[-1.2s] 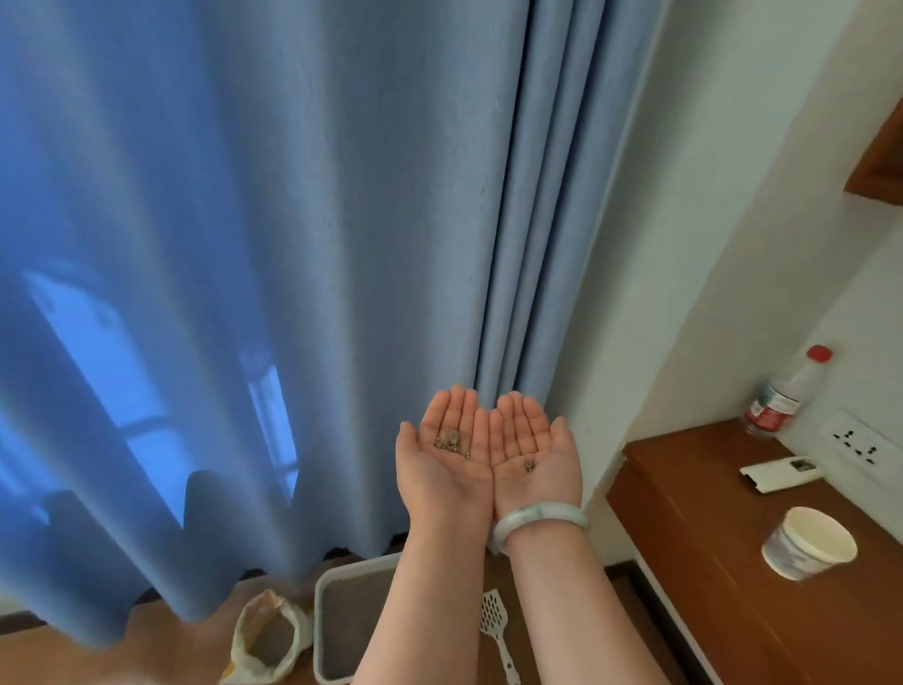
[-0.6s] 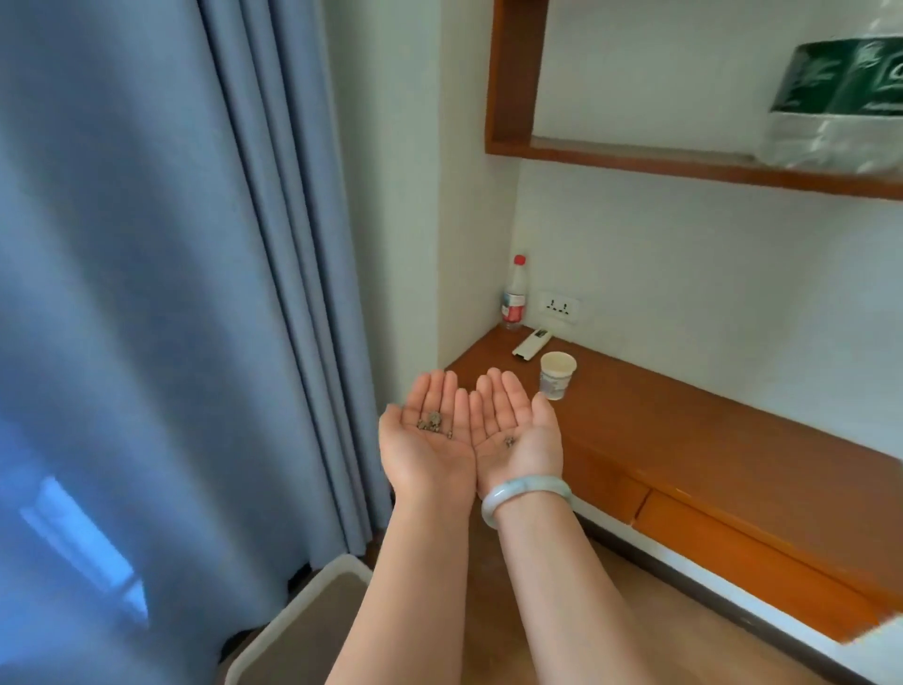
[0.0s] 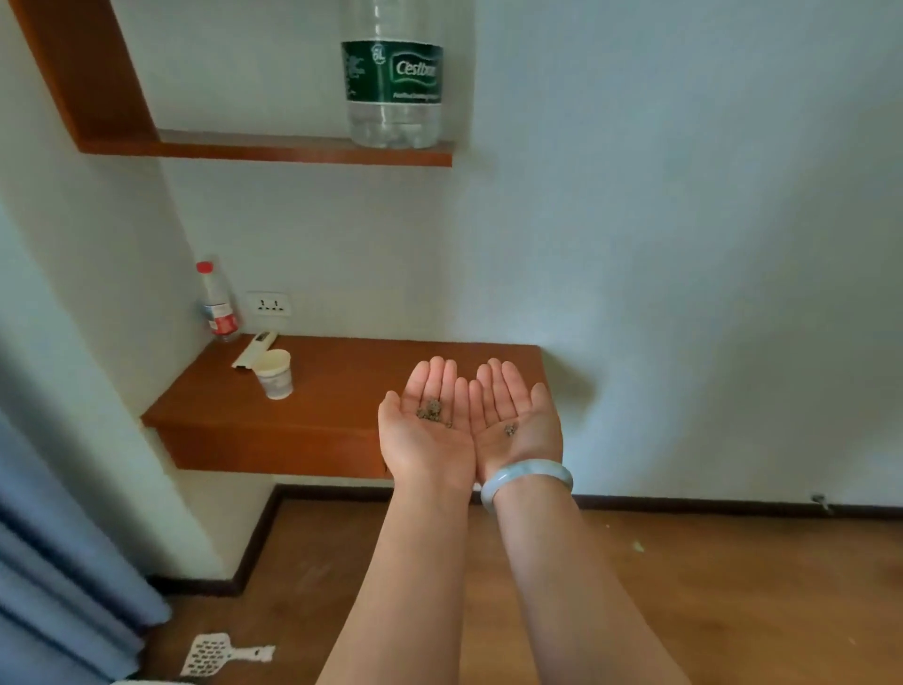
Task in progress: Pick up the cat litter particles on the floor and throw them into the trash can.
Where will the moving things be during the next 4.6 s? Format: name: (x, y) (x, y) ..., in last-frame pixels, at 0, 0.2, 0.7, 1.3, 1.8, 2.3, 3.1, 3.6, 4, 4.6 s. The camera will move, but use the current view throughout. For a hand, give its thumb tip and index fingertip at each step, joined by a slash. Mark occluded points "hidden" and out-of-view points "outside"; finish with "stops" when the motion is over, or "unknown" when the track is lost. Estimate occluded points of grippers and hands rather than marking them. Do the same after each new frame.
cluster of grey cat litter particles: (430, 410) (580, 413) (871, 430) outside outside outside outside outside outside outside
small grey cat litter clump: (511, 431) (661, 440) outside outside outside outside outside outside outside outside
left hand: (398, 393)/(433, 363) (547, 393)/(585, 365) (835, 400)/(889, 385) outside outside outside outside outside outside outside
right hand: (534, 380)/(496, 362) (685, 391)/(648, 370) outside outside outside outside outside outside outside outside

